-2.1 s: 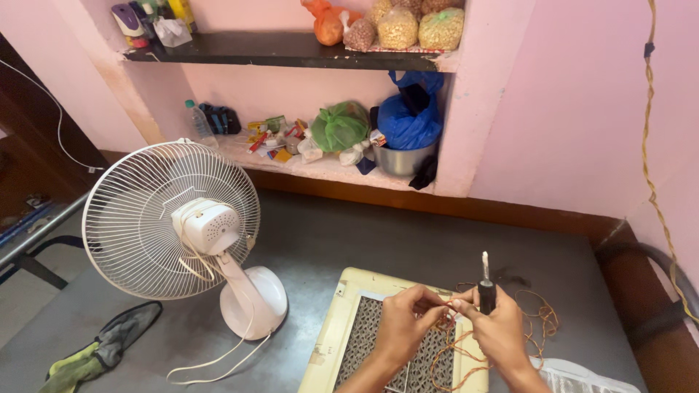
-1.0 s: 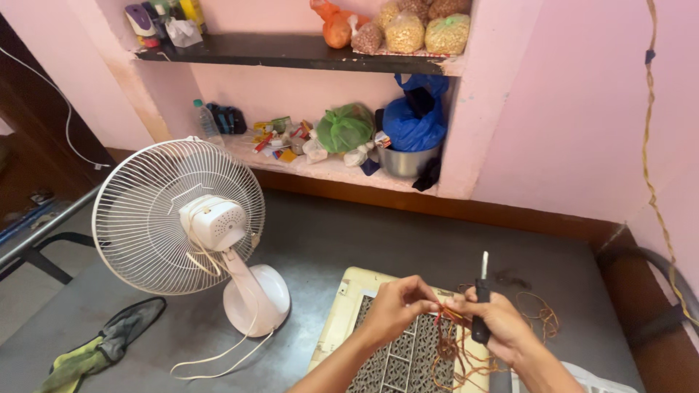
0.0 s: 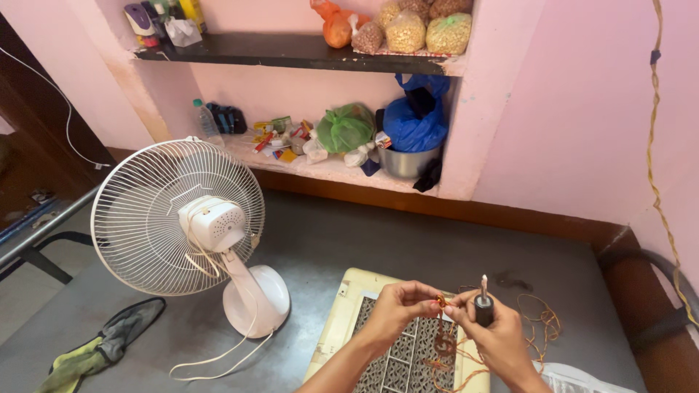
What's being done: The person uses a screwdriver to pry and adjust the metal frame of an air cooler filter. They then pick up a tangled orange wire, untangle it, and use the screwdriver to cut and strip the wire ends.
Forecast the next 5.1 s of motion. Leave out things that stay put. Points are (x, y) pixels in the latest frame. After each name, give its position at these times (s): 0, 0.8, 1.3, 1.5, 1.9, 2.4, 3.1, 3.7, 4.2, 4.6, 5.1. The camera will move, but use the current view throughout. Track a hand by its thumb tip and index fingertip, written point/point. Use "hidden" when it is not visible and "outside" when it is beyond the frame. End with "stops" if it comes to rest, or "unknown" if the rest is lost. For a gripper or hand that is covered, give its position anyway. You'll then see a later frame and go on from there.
black-handled screwdriver: (484, 302) (484, 296) (504, 311) (509, 293) (531, 251) (538, 228) (503, 288) (488, 304) (472, 311) (485, 309) (485, 324)
tangled orange wire: (457, 351) (460, 346) (460, 345) (469, 347) (501, 330) (501, 314) (480, 317) (471, 332) (490, 338) (501, 353) (509, 348)
left hand: (437, 303)/(441, 296) (438, 303)/(442, 301) (413, 299)/(419, 300) (411, 280)/(415, 284) (444, 272)/(435, 280) (459, 248)/(475, 255) (424, 296)/(417, 282) (422, 308)/(386, 259) (434, 324)/(429, 318) (432, 315)/(438, 320) (422, 309)/(431, 310)
right hand: (449, 310)/(458, 314) (454, 309)/(478, 305) (482, 295)/(497, 307) (481, 290)/(503, 295) (501, 268)/(520, 268) (538, 236)/(539, 225) (492, 309)/(478, 291) (466, 319)/(469, 319) (448, 325)/(447, 326) (466, 325)/(467, 327) (467, 344)/(471, 343)

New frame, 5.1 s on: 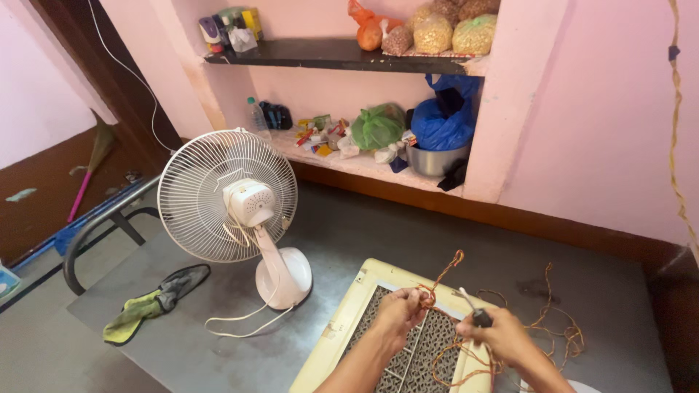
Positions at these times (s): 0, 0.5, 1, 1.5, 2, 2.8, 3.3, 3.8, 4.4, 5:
black-handled screwdriver: (477, 313) (463, 310) (425, 335) (435, 353) (441, 355) (465, 384) (580, 392) outside (450, 301) (461, 314)
tangled orange wire: (497, 338) (497, 327) (478, 320) (462, 313) (479, 321) (476, 336) (490, 349) (495, 337) (450, 319) (449, 302)
left hand: (417, 292)/(426, 294) (428, 300)/(428, 301) (399, 311)/(403, 313) (386, 308)/(390, 303) (391, 317)/(392, 318) (386, 328)/(378, 326) (401, 386)/outside (367, 359)/(363, 364) (429, 308)/(439, 308) (408, 297)/(412, 302)
right hand: (456, 329)/(462, 330) (441, 304)/(440, 307) (408, 337)/(412, 334) (439, 333)/(436, 332) (439, 336)/(434, 337) (459, 355)/(457, 355) (571, 365)/(574, 371) (563, 376)/(559, 378) (432, 305)/(432, 306) (440, 313)/(441, 317)

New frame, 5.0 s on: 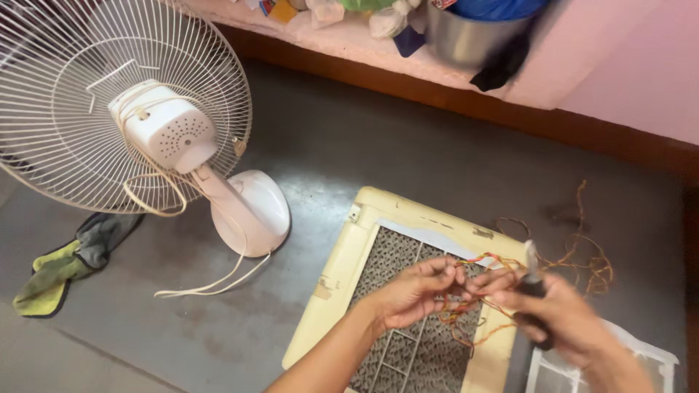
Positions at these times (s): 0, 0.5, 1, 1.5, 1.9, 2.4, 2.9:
black-handled screwdriver: (534, 294) (581, 347) outside (540, 391) (476, 340) (467, 353) (472, 342)
tangled orange wire: (519, 278) (560, 323) (572, 336) (551, 296) (544, 286) (520, 287) (525, 278)
left hand: (454, 273)/(460, 279) (466, 348)/(458, 362) (460, 391)/outside (432, 362)/(436, 334) (446, 347)/(449, 322) (428, 314)/(438, 326) (415, 319)/(424, 327)
right hand: (503, 293)/(498, 293) (551, 346)/(545, 327) outside/(596, 389) outside/(534, 385) (463, 347)/(457, 321) (467, 355)/(446, 324) (463, 344)/(457, 326)

